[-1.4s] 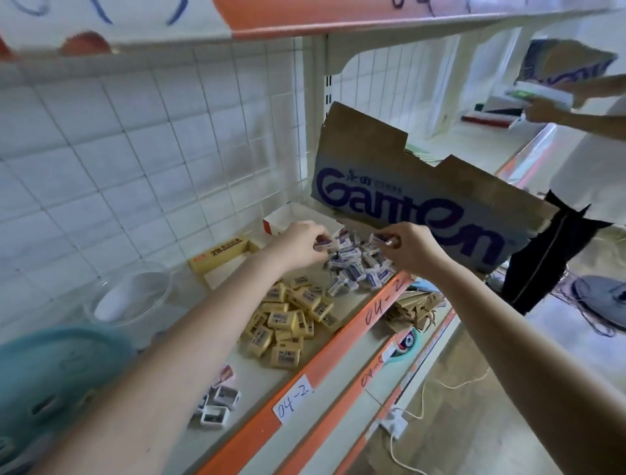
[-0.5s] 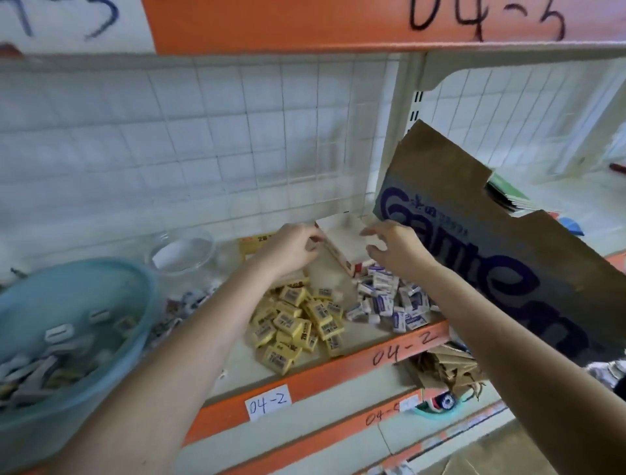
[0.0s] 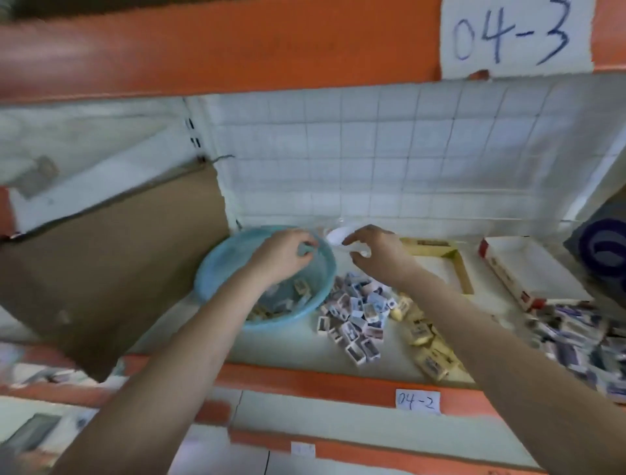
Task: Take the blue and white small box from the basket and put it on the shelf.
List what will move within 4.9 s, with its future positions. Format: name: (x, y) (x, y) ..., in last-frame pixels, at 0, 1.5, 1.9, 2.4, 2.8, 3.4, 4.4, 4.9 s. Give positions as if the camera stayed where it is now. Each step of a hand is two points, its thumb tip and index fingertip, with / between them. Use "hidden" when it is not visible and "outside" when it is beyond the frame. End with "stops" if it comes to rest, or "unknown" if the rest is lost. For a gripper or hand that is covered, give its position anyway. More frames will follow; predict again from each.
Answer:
small pencil sharpener: hidden (261, 258) (317, 246) hidden hidden hidden hidden hidden
small pencil sharpener: hidden (285, 257) (356, 249) hidden hidden hidden hidden hidden
blue and white small box: hidden (263, 289) (263, 289) (263, 289) (263, 289) (263, 289) (269, 281) (281, 257)
left hand: (306, 253)/(311, 245) (261, 261)/(270, 246) (320, 255)/(332, 238) (345, 264)/(355, 246) (289, 259)/(298, 245) (252, 282)/(260, 266) (250, 303)/(262, 289) (238, 292)/(247, 288)
right hand: (350, 251)/(340, 241) (287, 254)/(280, 251) (351, 251)/(350, 241) (374, 271)/(372, 253) (336, 251)/(330, 237) (278, 285)/(270, 270) (273, 282)/(283, 279) (294, 258)/(294, 251)

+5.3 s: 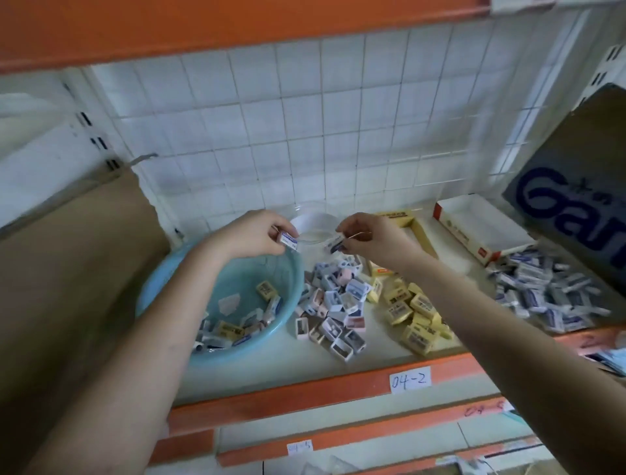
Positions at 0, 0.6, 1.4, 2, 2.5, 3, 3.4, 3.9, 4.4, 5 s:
blue and white small box: (335, 243) (566, 264) hidden hidden hidden hidden hidden hidden hidden hidden
blue and white small box: (288, 240) (507, 249) hidden hidden hidden hidden hidden hidden hidden hidden
blue and white small box: (252, 317) (252, 317) (252, 317) (252, 317) (252, 317) (249, 301) (240, 276) (246, 258) (247, 247) (483, 228)
blue and white small box: hidden hidden hidden hidden hidden (219, 313) (211, 294) (229, 286) (229, 290) (419, 218)
left hand: (284, 251)/(303, 239) (490, 252)/(516, 247) (479, 252)/(492, 237) (262, 265)/(267, 249) (201, 311)/(210, 288) (214, 320)/(222, 309) (203, 285)/(216, 273) (219, 307)/(224, 264) (227, 294)/(226, 279) (417, 232)/(420, 218)
right hand: (348, 245)/(343, 234) (571, 271)/(564, 257) (536, 248)/(529, 232) (319, 251)/(308, 236) (254, 302)/(238, 295) (252, 297)/(244, 296) (245, 275)/(239, 269) (250, 261)/(246, 254) (253, 252)/(249, 243) (484, 234)/(483, 221)

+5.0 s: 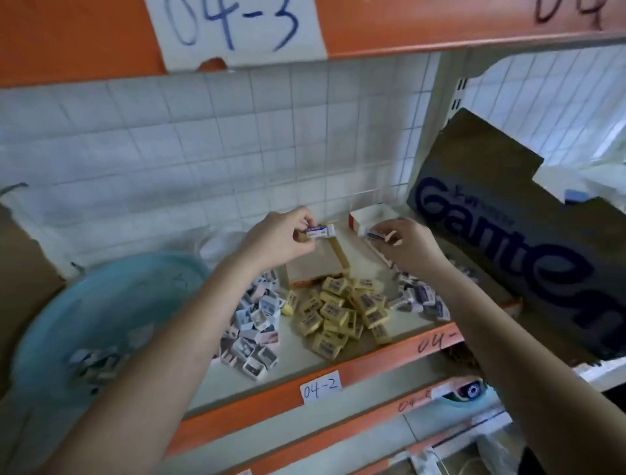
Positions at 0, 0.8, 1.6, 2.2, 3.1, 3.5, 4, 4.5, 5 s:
blue and white small box: (378, 235) (451, 283) hidden hidden hidden hidden hidden hidden hidden
blue and white small box: (319, 231) (420, 268) hidden hidden hidden hidden hidden hidden hidden
yellow boxed eraser: (137, 363) (137, 363) (137, 363) (137, 363) (137, 363) (136, 349) (119, 317) (219, 264) (332, 286)
yellow boxed eraser: (185, 316) (185, 316) (185, 316) hidden hidden hidden (175, 308) (294, 239) (365, 286)
left hand: (318, 244)/(319, 231) (414, 275)/(423, 254) (159, 308)/(165, 282) (112, 357)/(118, 331) (135, 340)/(135, 336) (135, 357)/(142, 335) (126, 324)/(125, 308) (229, 274)/(231, 257) (328, 292)/(335, 273)
right hand: (377, 241)/(378, 229) (463, 284)/(451, 271) (237, 275)/(222, 269) (162, 337)/(145, 331) (160, 328)/(150, 323) (171, 320)/(154, 312) (169, 313)/(148, 296) (286, 249)/(273, 222) (368, 290)/(351, 266)

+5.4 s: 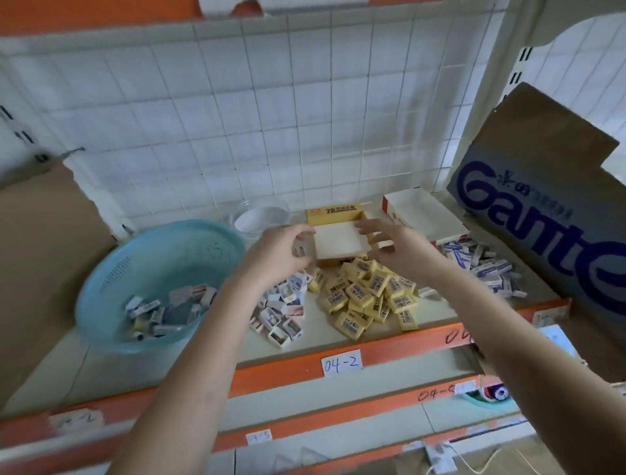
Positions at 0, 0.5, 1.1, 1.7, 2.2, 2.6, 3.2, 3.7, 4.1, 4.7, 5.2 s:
pink pencil sharpener: (199, 292) (199, 292) (196, 290) (197, 283) (266, 254) hidden hidden hidden hidden hidden hidden
pink pencil sharpener: (208, 297) (208, 297) (199, 294) (224, 232) (293, 228) hidden hidden hidden hidden hidden hidden
blue and white small box: hidden hidden hidden hidden hidden hidden (146, 308) (156, 304) (180, 268) (361, 224) (468, 245)
blue and white small box: (194, 314) (194, 314) (194, 314) (194, 314) (194, 314) (194, 314) (194, 314) (192, 302) (199, 269) (403, 227) (520, 252)
left hand: (304, 256)/(310, 227) (138, 296)/(142, 272) (183, 292)/(188, 272) (198, 286)/(206, 273) (271, 260)/(271, 246) (215, 248)/(221, 229) (132, 315)/(149, 292) (154, 305)/(155, 298) (181, 262)/(186, 258) (362, 226)/(371, 220) (470, 248)/(477, 238)
right hand: (365, 250)/(350, 222) (210, 263)/(196, 249) (210, 296)/(218, 290) (234, 235)/(221, 224) (290, 236)/(283, 210) (280, 233)/(265, 209) (188, 303)/(165, 297) (198, 292)/(190, 298) (209, 270)/(203, 266) (412, 235)/(407, 224) (521, 258)/(517, 247)

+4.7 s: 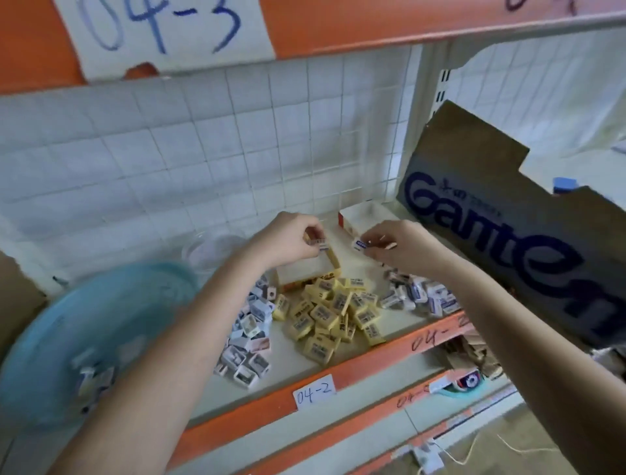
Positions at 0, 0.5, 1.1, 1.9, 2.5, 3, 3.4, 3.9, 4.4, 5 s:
blue and white small box: (321, 245) (423, 252) hidden hidden hidden hidden hidden hidden hidden hidden
blue and white small box: (361, 244) (468, 254) hidden hidden hidden hidden hidden hidden hidden hidden
blue and white small box: (181, 340) (181, 340) (181, 340) (181, 340) (177, 342) (157, 313) (159, 323) (177, 299) (338, 278) (463, 262)
blue and white small box: hidden hidden hidden hidden (129, 370) (134, 365) (141, 364) (153, 306) (288, 257) (405, 254)
left hand: (322, 248)/(330, 240) (425, 255)/(430, 245) (358, 244)/(367, 230) (72, 343)/(81, 323) (101, 353)/(122, 329) (115, 368)/(126, 350) (123, 376)/(135, 361) (151, 310)/(157, 302) (285, 263)/(284, 257) (402, 256)/(404, 254)
right hand: (371, 251)/(365, 240) (470, 260)/(466, 250) (414, 237)/(401, 228) (155, 312)/(136, 304) (177, 336)/(172, 330) (152, 315)/(153, 307) (159, 322)/(160, 315) (180, 304)/(183, 294) (326, 283)/(327, 275) (456, 267)/(453, 258)

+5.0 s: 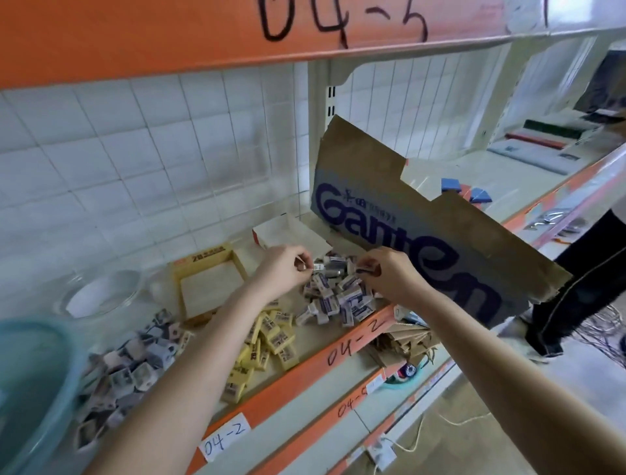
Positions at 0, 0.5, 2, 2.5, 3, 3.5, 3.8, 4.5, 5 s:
blue and white small box: hidden hidden hidden outside outside outside outside (56, 310) (279, 263)
blue and white small box: hidden hidden hidden (33, 384) (34, 392) (16, 365) (4, 367) (126, 284) (340, 254)
left hand: (308, 271)/(310, 268) (298, 267)/(303, 255) outside outside outside outside outside (57, 332)/(64, 289) (274, 281)/(285, 247)
right hand: (359, 275)/(356, 265) (353, 256)/(344, 239) outside (39, 386)/outside (34, 415)/(10, 405) (6, 377)/outside outside (111, 283)/(100, 271) (332, 250)/(329, 242)

